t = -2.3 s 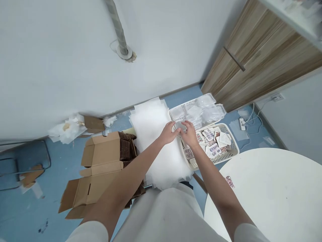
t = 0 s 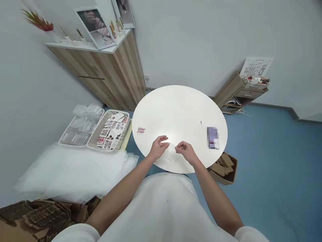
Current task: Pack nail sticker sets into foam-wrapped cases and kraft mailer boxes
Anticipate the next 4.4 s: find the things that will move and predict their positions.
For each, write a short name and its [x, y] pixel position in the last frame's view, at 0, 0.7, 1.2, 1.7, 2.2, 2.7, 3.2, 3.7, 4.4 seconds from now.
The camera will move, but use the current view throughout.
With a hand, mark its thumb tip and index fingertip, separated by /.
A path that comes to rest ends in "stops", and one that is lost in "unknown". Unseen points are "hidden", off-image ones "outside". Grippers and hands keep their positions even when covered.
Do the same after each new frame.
clear plastic hinged case: [171, 152] [180, 142] [179, 146] [177, 145] [176, 148] [173, 151] [173, 152] [175, 151] [180, 146]
left hand: [169, 144]/[166, 137] [177, 143]/[174, 140] [174, 144]/[177, 144] [172, 156]/[170, 136] [171, 156]/[174, 141] [168, 160]/[172, 144] [167, 162]/[172, 146] [170, 156]/[171, 151] [176, 156]/[175, 153]
right hand: [177, 148]/[178, 148] [184, 146]/[187, 145] [179, 152]/[182, 147] [183, 149]/[186, 149] [178, 159]/[183, 145] [176, 161]/[179, 150] [177, 161]/[180, 151] [179, 156]/[182, 149] [187, 152]/[185, 148]

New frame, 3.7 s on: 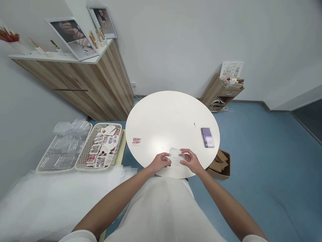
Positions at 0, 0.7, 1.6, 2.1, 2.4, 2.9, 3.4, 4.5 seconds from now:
clear plastic hinged case: [176, 157] [179, 151] [177, 143] [177, 139] stops
pink nail sticker card: [136, 141] [136, 141] [136, 141] [136, 141] [136, 141] [136, 141] [137, 142] [164, 148]
left hand: [172, 163]/[171, 157] [177, 161]/[175, 158] [174, 155]/[172, 148] [174, 150]/[172, 144] [175, 151]/[171, 144] [153, 155]/[152, 150] [135, 147]/[133, 137] [160, 153]/[161, 142]
right hand: [182, 162]/[182, 154] [187, 155]/[184, 152] [182, 150]/[180, 147] [182, 146]/[180, 143] [182, 146]/[181, 143] [171, 148]/[169, 145] [141, 146]/[142, 137] [167, 154]/[167, 142]

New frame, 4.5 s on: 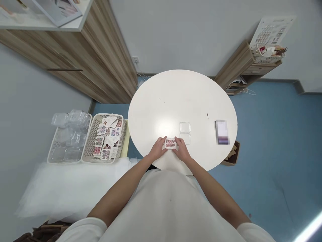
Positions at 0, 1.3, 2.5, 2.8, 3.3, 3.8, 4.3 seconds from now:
clear plastic hinged case: [185, 133] [185, 133] [168, 152] [162, 161] [162, 175] [164, 175] [177, 172]
pink nail sticker card: [171, 143] [186, 138] [168, 159] [160, 171] [159, 181] [163, 179] [177, 175]
left hand: [166, 149]/[168, 136] [180, 145]/[181, 132] [162, 155]/[161, 152] [156, 164]/[156, 159] [155, 170]/[157, 164] [157, 168]/[160, 163] [168, 164]/[170, 160]
right hand: [174, 149]/[174, 136] [188, 145]/[187, 133] [176, 159]/[174, 148] [173, 161]/[169, 155] [172, 168]/[170, 159] [174, 171]/[170, 161] [186, 173]/[184, 161]

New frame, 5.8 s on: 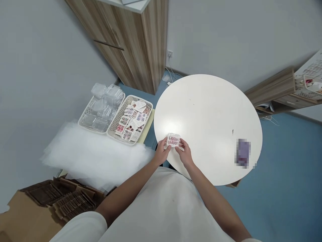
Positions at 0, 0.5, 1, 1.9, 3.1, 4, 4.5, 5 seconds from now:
clear plastic hinged case: [173, 141] [163, 123] [164, 120] stops
pink nail sticker card: [173, 141] [163, 124] [164, 121] stops
white foam wrap sheet: [123, 163] [123, 163] [123, 163] [123, 163] [116, 160] [113, 162] [123, 156] [175, 157]
left hand: [170, 145]/[167, 138] [161, 127]/[158, 122] [161, 125]/[157, 119] [136, 168]/[131, 164] [117, 160]/[116, 158] [113, 169]/[114, 164] [127, 165]/[119, 162] [166, 155]/[159, 146]
right hand: [177, 147]/[180, 139] [164, 130]/[169, 123] [162, 127]/[170, 119] [154, 163]/[152, 156] [120, 160]/[117, 150] [116, 158]/[109, 157] [135, 161]/[126, 154] [192, 156]/[191, 147]

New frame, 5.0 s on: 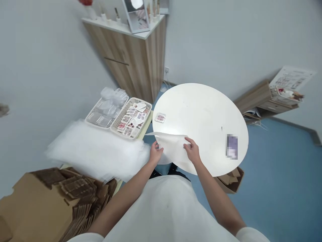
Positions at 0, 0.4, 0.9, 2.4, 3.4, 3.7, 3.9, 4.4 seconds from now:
clear plastic hinged case: [160, 118] [160, 118] [160, 118] [165, 121] [194, 152] stops
pink nail sticker card: [160, 118] [160, 118] [160, 118] [165, 122] [194, 152] stops
white foam wrap sheet: [172, 149] [191, 144] stops
left hand: [163, 147]/[156, 141] [181, 144]/[180, 138] [182, 144]/[184, 140] [162, 126]/[161, 122] [189, 157]/[191, 151] [188, 159]/[190, 153] [190, 161]/[194, 153] [189, 162]/[194, 155]
right hand: [186, 145]/[185, 138] [202, 152]/[204, 143] [202, 153]/[205, 144] [165, 129]/[169, 123] [199, 164]/[197, 156] [198, 165]/[195, 158] [199, 166]/[200, 157] [197, 160]/[201, 156]

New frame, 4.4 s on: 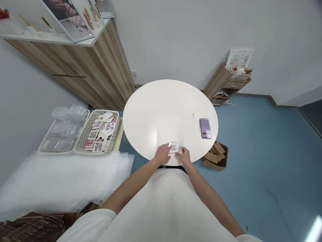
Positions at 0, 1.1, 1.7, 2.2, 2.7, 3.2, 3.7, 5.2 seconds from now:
clear plastic hinged case: [173, 147] [172, 148] [171, 140] [169, 141] [169, 146] [167, 149] [166, 144] [168, 144]
pink nail sticker card: [173, 147] [172, 148] hidden hidden hidden hidden [166, 144] [168, 144]
white foam wrap sheet: [171, 138] [170, 135] [167, 131] [166, 135] [165, 137] [164, 141] stops
left hand: [169, 157]/[172, 149] [166, 151]/[172, 148] [167, 139]/[168, 139] [169, 146]/[168, 137] [169, 152]/[168, 143] [164, 153]/[165, 148] [157, 142]/[155, 144] [166, 153]/[168, 145]
right hand: [177, 152]/[181, 147] [180, 149]/[189, 142] [176, 138]/[174, 137] [172, 137]/[171, 137] [170, 149]/[168, 142] [171, 152]/[169, 149] [172, 144]/[171, 142] [173, 141]/[173, 140]

